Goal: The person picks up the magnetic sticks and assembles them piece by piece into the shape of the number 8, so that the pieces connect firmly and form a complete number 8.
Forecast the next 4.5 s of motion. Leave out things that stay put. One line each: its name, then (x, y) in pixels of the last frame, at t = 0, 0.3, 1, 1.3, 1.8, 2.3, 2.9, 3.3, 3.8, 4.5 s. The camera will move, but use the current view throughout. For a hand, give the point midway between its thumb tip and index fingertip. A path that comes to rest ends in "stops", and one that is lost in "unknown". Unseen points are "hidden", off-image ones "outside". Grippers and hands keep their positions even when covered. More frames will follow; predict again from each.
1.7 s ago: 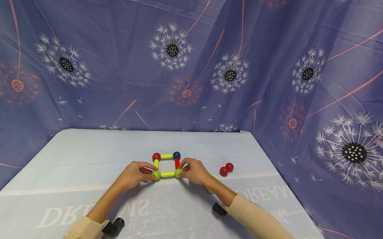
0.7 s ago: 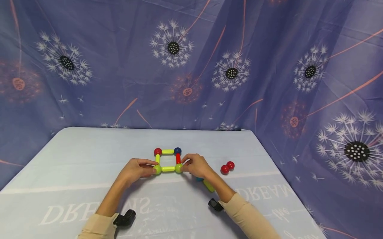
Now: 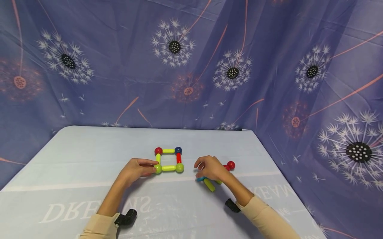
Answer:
light blue magnetic stick: (201, 179) (201, 179) (200, 178) (199, 177) (199, 175) (199, 174) (191, 173) (183, 173) (174, 174) (166, 176)
right hand: (196, 174) (199, 178) (197, 179) (197, 177) (196, 175) (197, 176) (189, 174) (180, 174) (171, 176) (163, 177)

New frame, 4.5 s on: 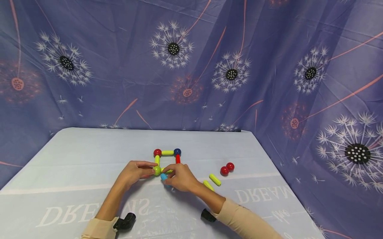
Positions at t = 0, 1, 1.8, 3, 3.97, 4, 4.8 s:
light blue magnetic stick: (165, 178) (162, 179) (160, 180) (156, 181) stops
right hand: (162, 179) (159, 180) (159, 183) (155, 183) (189, 170) (191, 169) (218, 166)

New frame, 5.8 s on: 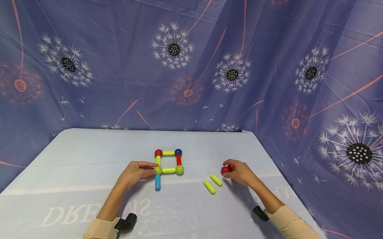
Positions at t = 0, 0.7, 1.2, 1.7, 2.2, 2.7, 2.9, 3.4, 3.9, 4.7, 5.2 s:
red magnetic ball: (225, 171) (225, 171) (223, 169) (210, 166) (192, 172) (180, 180) (175, 185) (165, 192) (159, 195) stops
right hand: (225, 172) (225, 174) (222, 171) (209, 168) (190, 175) (177, 185) (172, 189) (162, 196) (156, 199) (155, 197) (153, 197)

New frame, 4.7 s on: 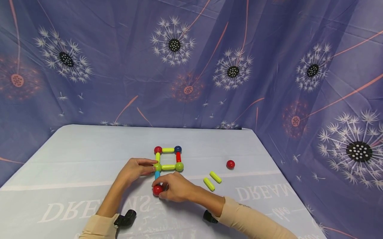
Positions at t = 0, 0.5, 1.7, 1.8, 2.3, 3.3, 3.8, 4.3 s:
light blue magnetic stick: (157, 177) (157, 177) (158, 173) (158, 172) stops
red magnetic ball: (157, 190) (156, 190) (158, 186) (158, 184) stops
right hand: (155, 194) (153, 194) (155, 189) (155, 187) (155, 184) (156, 182) (155, 182) (165, 179)

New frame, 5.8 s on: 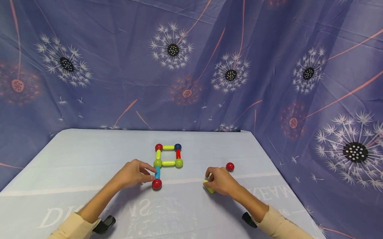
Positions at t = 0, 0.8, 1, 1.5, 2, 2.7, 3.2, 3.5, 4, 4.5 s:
yellow-green magnetic stick: (209, 187) (208, 186) (208, 186) (207, 185) (198, 182) (182, 182) (173, 183) (171, 184) stops
right hand: (205, 185) (208, 189) (208, 189) (206, 188) (197, 184) (181, 184) (173, 186) (169, 187) stops

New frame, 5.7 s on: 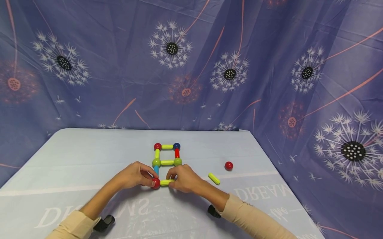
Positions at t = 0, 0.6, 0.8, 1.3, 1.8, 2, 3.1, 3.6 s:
right hand: (168, 185) (189, 168) (201, 165) (225, 162) (231, 164) (230, 165) (229, 168) (226, 166)

